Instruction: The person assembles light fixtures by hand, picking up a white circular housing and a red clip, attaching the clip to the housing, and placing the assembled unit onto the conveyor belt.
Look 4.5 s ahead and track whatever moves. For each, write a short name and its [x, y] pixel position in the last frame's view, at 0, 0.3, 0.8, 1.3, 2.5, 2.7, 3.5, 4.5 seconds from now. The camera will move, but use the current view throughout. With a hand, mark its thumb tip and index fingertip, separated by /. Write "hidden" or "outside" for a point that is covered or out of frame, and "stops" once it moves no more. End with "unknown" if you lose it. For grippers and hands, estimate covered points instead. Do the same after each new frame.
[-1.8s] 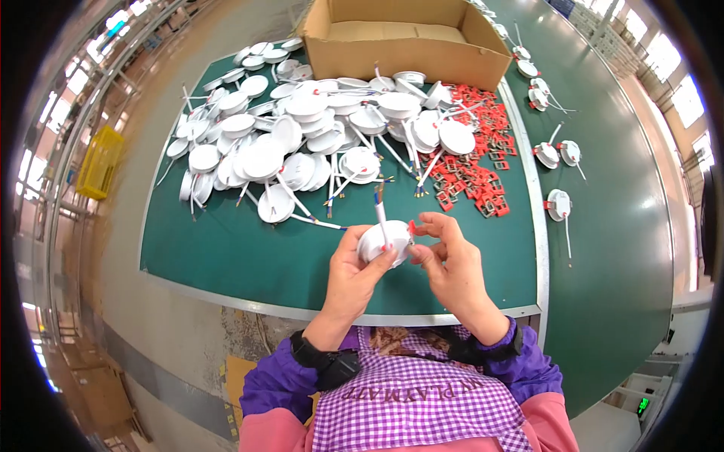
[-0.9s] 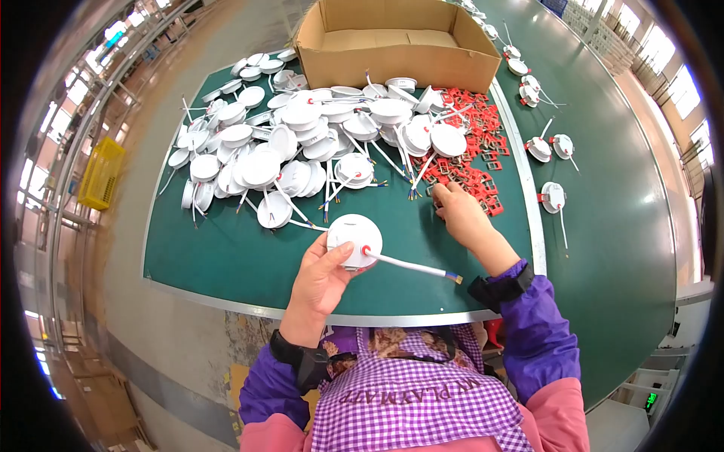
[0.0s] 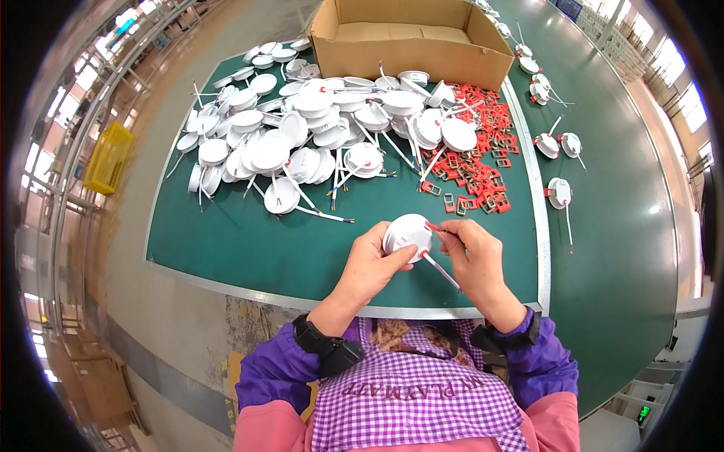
white round light housing with cable: [407, 237] [412, 240] [416, 243] [555, 205] [584, 190] stops
white round light housing with cable: [364, 159] [364, 159] [364, 159] [364, 159] [409, 232] [411, 238] [416, 239] [416, 241]
red spring clip: [433, 227] [433, 226] [451, 233] [573, 205] hidden hidden hidden hidden
red spring clip: hidden hidden hidden hidden [451, 214] [436, 224] [458, 226] [463, 212]
left hand: [416, 248]/[413, 232] [418, 249]/[416, 234] [430, 262]/[428, 244] [370, 175]/[353, 173] [414, 237]/[401, 215] [418, 245]/[406, 221] [423, 245]/[414, 223] [425, 249]/[414, 224]
right hand: [442, 236]/[444, 229] [441, 248]/[440, 239] [453, 250]/[456, 224] [571, 210]/[573, 200] [457, 222]/[461, 218] [442, 233]/[445, 226] [458, 228]/[463, 228] [462, 225]/[462, 220]

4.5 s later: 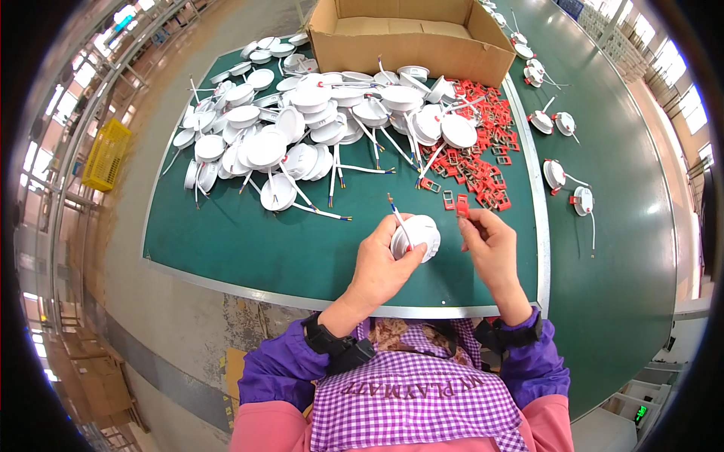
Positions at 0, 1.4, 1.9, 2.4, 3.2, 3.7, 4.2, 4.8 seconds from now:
white round light housing with cable: [415, 238] [432, 248] [431, 260] [396, 242] [383, 227] [398, 234] [400, 234] [425, 249]
red spring clip: [463, 209] [452, 230] [448, 235] [408, 216] hidden hidden hidden hidden
red spring clip: hidden hidden hidden [468, 201] [503, 165] [414, 218] [408, 213] [434, 225]
left hand: [424, 246]/[413, 222] [433, 258]/[432, 227] [437, 267]/[438, 240] [402, 247]/[388, 207] [399, 237]/[390, 216] [415, 245]/[405, 230] [414, 243]/[402, 234] [423, 259]/[412, 245]
right hand: [461, 222]/[461, 217] [450, 252]/[457, 221] [449, 256]/[450, 236] [468, 217]/[467, 213] [504, 167]/[501, 163] [431, 235]/[426, 221] [432, 243]/[419, 222] [440, 254]/[438, 215]

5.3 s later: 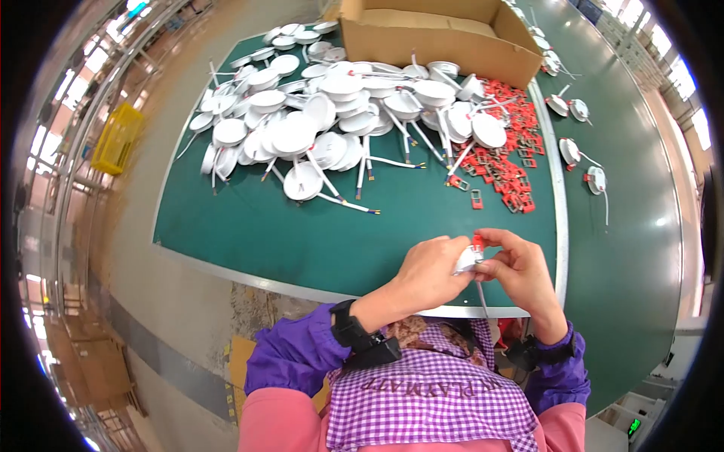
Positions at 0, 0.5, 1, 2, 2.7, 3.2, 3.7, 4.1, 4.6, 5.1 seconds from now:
white round light housing with cable: [467, 259] [578, 220] [628, 204] stops
white round light housing with cable: [302, 182] [302, 182] [304, 181] [410, 217] [472, 214] [483, 228] [457, 249] [411, 226] [401, 226] [426, 225]
red spring clip: [478, 241] [589, 210] hidden hidden hidden hidden hidden hidden hidden hidden
red spring clip: [476, 199] [476, 199] [473, 191] [478, 220] [500, 206] [509, 216] [480, 237] [437, 238] [399, 262] hidden
red spring clip: [458, 183] [458, 183] [458, 183] [458, 183] [458, 183] [458, 183] [458, 183] [461, 183] [496, 175] [443, 211]
left hand: [473, 270]/[462, 254] [347, 208]/[340, 204] [314, 204]/[302, 175] [408, 225]/[409, 216] [471, 226]/[466, 209] [477, 245]/[476, 221] [456, 265]/[456, 234] [410, 241]/[404, 212] [407, 238]/[407, 209] [437, 238]/[426, 220]
right hand: [482, 263]/[479, 236] [587, 217]/[589, 206] [472, 198]/[481, 195] [487, 231]/[489, 231] [499, 229]/[505, 220] [504, 239]/[514, 224] [473, 256]/[477, 234] [476, 199]/[478, 190] [499, 180]/[500, 178] [462, 238]/[458, 219]

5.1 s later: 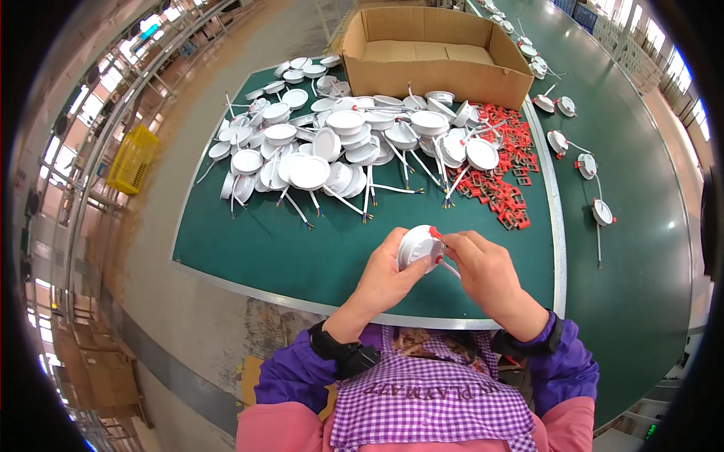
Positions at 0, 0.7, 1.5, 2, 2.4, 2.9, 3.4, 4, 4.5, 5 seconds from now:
white round light housing with cable: [420, 249] [427, 256] [597, 226] [620, 203] stops
white round light housing with cable: hidden hidden hidden hidden [453, 220] [474, 231] [474, 227] [486, 226] [482, 242] [481, 246]
white round light housing with cable: hidden hidden hidden hidden [416, 221] [433, 226] stops
white round light housing with cable: hidden hidden hidden hidden [352, 266] [363, 279] stops
red spring clip: [436, 234] [461, 237] hidden hidden hidden hidden hidden hidden hidden hidden
red spring clip: hidden hidden hidden hidden hidden [488, 179] [527, 214] [518, 223] [509, 232] [516, 243]
left hand: [431, 257]/[422, 242] [448, 274]/[447, 252] [379, 184]/[419, 161] [403, 186]/[405, 183] [441, 269]/[443, 263] [455, 273]/[486, 250] [468, 247]/[484, 226] [485, 234]/[476, 208] [486, 255]/[479, 229] [483, 252]/[476, 225]
right hand: [451, 257]/[446, 242] [464, 254]/[468, 230] [610, 221]/[613, 211] [526, 228]/[529, 216] [501, 202]/[502, 197] [485, 195]/[486, 193] [525, 216]/[527, 222] [527, 232]/[530, 223] [506, 259]/[509, 245] [527, 246]/[523, 242]

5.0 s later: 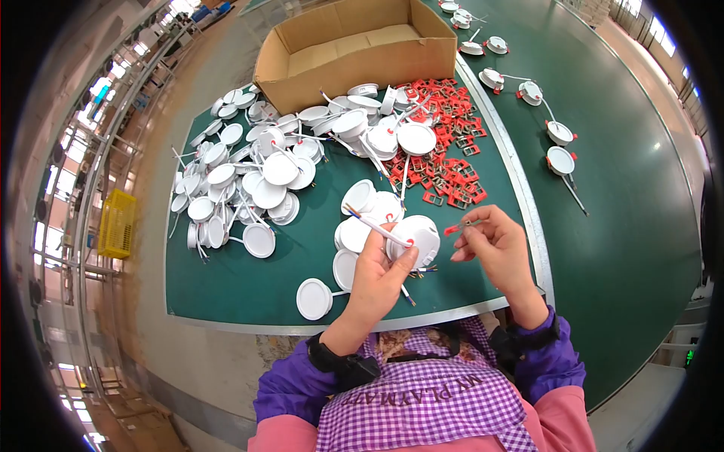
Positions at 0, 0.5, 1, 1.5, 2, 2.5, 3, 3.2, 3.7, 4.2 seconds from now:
white round light housing with cable: [413, 242] [422, 245] [429, 247] [436, 246] [440, 257] [407, 268] [374, 274] [389, 270] [400, 258] [410, 267]
red spring clip: [455, 228] [452, 228] [449, 231] [448, 230] [459, 237] [429, 245] [392, 289] hidden hidden hidden
red spring clip: hidden hidden hidden hidden hidden hidden [433, 203] [428, 216] [402, 256] [415, 261]
left hand: [415, 248]/[404, 221] [419, 252]/[409, 225] [423, 254]/[415, 228] [436, 253]/[427, 229] [434, 270]/[433, 238] [413, 279]/[408, 246] [388, 265]/[386, 232] [406, 271]/[403, 237] [423, 262]/[416, 235] [430, 276]/[429, 249]
right hand: [467, 228]/[463, 224] [465, 229]/[463, 226] [460, 237]/[459, 227] [460, 251]/[458, 239] [461, 256]/[466, 226] [446, 236]/[446, 211] [452, 207]/[448, 200] [456, 205]/[456, 204] [440, 256]/[437, 244] [448, 261]/[453, 234]

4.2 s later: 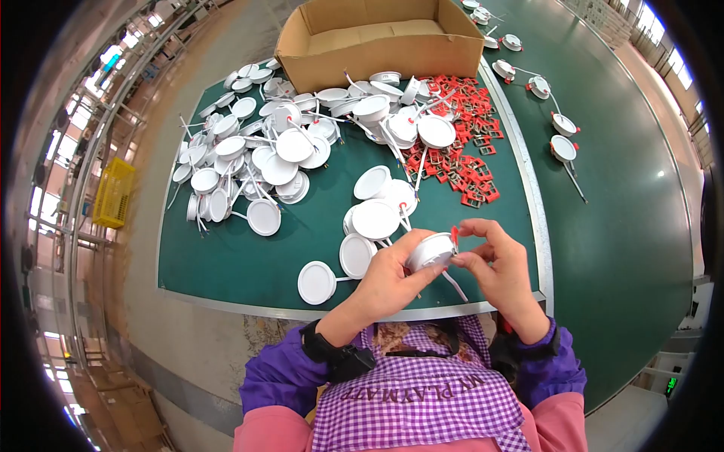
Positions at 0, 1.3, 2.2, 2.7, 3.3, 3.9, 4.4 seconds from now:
white round light housing with cable: [431, 252] [589, 186] stops
white round light housing with cable: [374, 218] [379, 198] [422, 230] [422, 260] [419, 257] [411, 255] [421, 245]
red spring clip: [455, 235] [601, 191] stops
red spring clip: hidden [483, 192] [445, 213] [450, 243] [446, 247] [410, 286] hidden
red spring clip: hidden [470, 202] [470, 202] [470, 202] [470, 202] [475, 197] [445, 232]
left hand: [440, 269]/[440, 241] [378, 217]/[384, 184] [428, 247]/[419, 218] [427, 278]/[427, 246] [428, 276]/[428, 244] [414, 263]/[414, 234] [434, 260]/[428, 235]
right hand: [459, 255]/[467, 227] [488, 204]/[489, 201] [451, 237]/[454, 228] [447, 264]/[455, 234] [467, 229]/[469, 211] [477, 205]/[484, 202] [453, 250]/[452, 237]

